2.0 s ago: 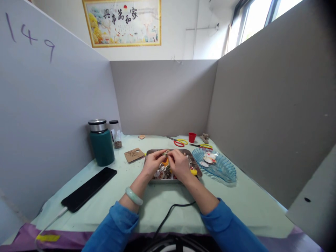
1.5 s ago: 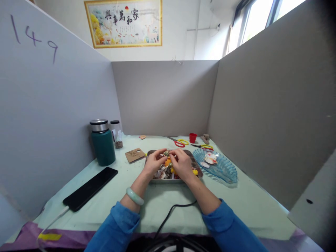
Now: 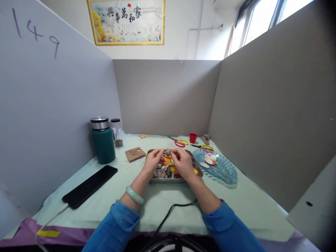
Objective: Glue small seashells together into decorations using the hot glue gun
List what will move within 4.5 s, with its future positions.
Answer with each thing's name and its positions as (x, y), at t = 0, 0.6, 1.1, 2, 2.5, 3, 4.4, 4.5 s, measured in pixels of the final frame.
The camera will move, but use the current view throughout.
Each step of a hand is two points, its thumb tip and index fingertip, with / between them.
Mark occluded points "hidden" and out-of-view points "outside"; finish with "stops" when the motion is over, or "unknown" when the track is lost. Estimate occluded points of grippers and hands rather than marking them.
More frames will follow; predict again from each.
yellow hot glue gun: (195, 172) (195, 172) (181, 166) (197, 141) (188, 148) (186, 151) stops
green and white seashell cluster: (168, 153) (203, 159) (217, 166) stops
left hand: (165, 150)/(167, 152) (165, 152)/(166, 154) (165, 151)/(163, 154) (156, 147)/(156, 155) (158, 163)/(161, 163) (163, 159)/(164, 159) (162, 167)/(165, 166) (163, 168)/(164, 168)
right hand: (172, 153)/(171, 155) (205, 154)/(203, 157) (181, 160)/(182, 161) (190, 148)/(186, 148) (180, 155)/(181, 154) (177, 157)/(178, 156) stops

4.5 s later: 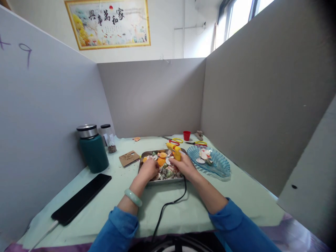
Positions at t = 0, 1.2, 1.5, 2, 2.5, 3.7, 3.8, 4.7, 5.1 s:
yellow hot glue gun: (175, 150) (172, 152) (177, 148) (177, 148) (176, 147) (165, 160) stops
small white seashell: hidden (166, 160) (157, 156) (164, 159) (161, 154) (153, 151) stops
left hand: (158, 170)/(159, 170) (166, 164)/(166, 165) (157, 160)/(159, 157) (165, 160)/(165, 160) (160, 154)/(160, 154) (154, 151)/(153, 152) stops
right hand: (169, 159)/(170, 157) (167, 161)/(168, 158) (171, 157)/(172, 153) (169, 157)/(171, 153) (170, 154)/(170, 155) (170, 167)/(164, 162) stops

